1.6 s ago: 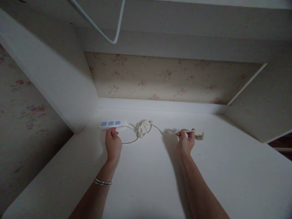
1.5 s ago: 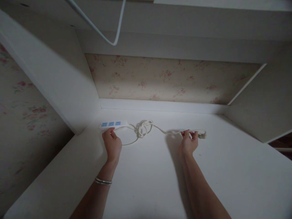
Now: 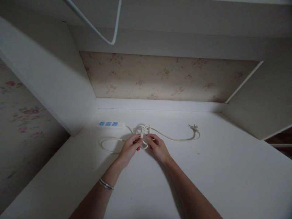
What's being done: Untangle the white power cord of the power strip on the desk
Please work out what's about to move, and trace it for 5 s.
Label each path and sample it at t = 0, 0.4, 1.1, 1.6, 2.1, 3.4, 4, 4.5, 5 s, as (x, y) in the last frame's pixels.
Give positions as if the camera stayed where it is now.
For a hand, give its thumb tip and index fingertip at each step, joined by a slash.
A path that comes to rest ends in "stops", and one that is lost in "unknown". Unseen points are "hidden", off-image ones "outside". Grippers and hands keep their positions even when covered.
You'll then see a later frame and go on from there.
white power cord: (144, 133) (145, 134) (146, 136) (146, 136) (147, 135) (151, 139) (148, 144) (148, 145) (150, 147)
left hand: (144, 139)/(144, 138) (148, 144)/(147, 143) (143, 145)/(143, 146) (140, 136)/(144, 137) (139, 139)/(141, 135) (136, 140)/(147, 141) (139, 138)/(150, 142) (139, 141)/(146, 135) (145, 159)/(155, 151)
right hand: (148, 138)/(145, 137) (146, 139)/(144, 142) (152, 134)/(149, 137) (155, 133)/(151, 137) (159, 131)/(155, 135) (168, 130)/(166, 130) (157, 132)/(152, 132) (159, 131)/(158, 134) (158, 132)/(157, 136)

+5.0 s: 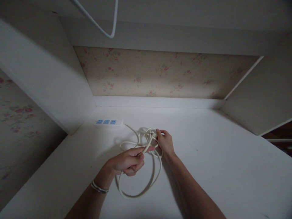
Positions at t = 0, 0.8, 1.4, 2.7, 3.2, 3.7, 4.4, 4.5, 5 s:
white power cord: (149, 145) (149, 143) (146, 137) (144, 133) (152, 137) (155, 134) (152, 132) (152, 132) (147, 134)
left hand: (144, 157)/(154, 148) (121, 144)/(129, 132) (135, 147)/(146, 138) (116, 129)/(119, 135) (106, 128)/(111, 131) (115, 131)/(112, 124) (121, 132)/(124, 127) (121, 132)/(121, 124) (150, 153)/(155, 145)
right hand: (157, 129)/(156, 133) (163, 129)/(161, 129) (143, 139)/(134, 146) (240, 127)/(234, 127) (239, 136)/(235, 137) unknown

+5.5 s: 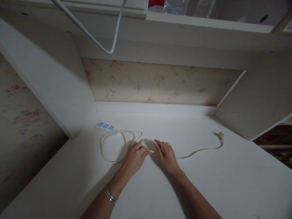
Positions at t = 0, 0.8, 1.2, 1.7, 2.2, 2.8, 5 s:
white power cord: (149, 147) (149, 141) (149, 144) (152, 144) (152, 143) (152, 145) (155, 138)
left hand: (150, 152)/(149, 153) (126, 134)/(124, 144) (138, 140)/(146, 155) (133, 142)/(136, 139) (123, 133)/(124, 130) (118, 130)/(118, 127) (119, 144)/(120, 137)
right hand: (156, 146)/(153, 143) (168, 139)/(166, 138) (165, 140)/(162, 139) (168, 138)/(166, 137) (174, 141)/(171, 138) (169, 150)/(161, 140) unknown

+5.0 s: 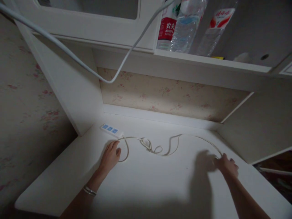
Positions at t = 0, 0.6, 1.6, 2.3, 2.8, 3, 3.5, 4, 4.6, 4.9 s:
white power cord: (153, 148) (156, 156) (160, 143) (156, 156) (160, 152) (161, 160) (162, 168) (165, 167) (165, 161) (168, 157)
left hand: (119, 149)/(121, 142) (141, 147)/(144, 142) (111, 134)/(110, 138) (124, 151)/(118, 160) (127, 159)/(123, 168) (125, 152)/(123, 158) (161, 174)/(165, 174) (167, 177)/(168, 181) (155, 159)/(153, 166) (159, 166)/(160, 172)

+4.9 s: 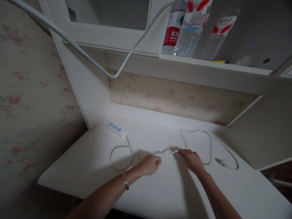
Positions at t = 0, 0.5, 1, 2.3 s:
white power cord: (170, 154) (170, 150) (171, 146) (170, 154)
white power strip with blue sockets: (116, 128) (116, 129) (113, 135) (107, 130)
left hand: (161, 160)/(161, 166) (121, 138)/(126, 128) (118, 139)/(119, 132) (113, 134)/(114, 123)

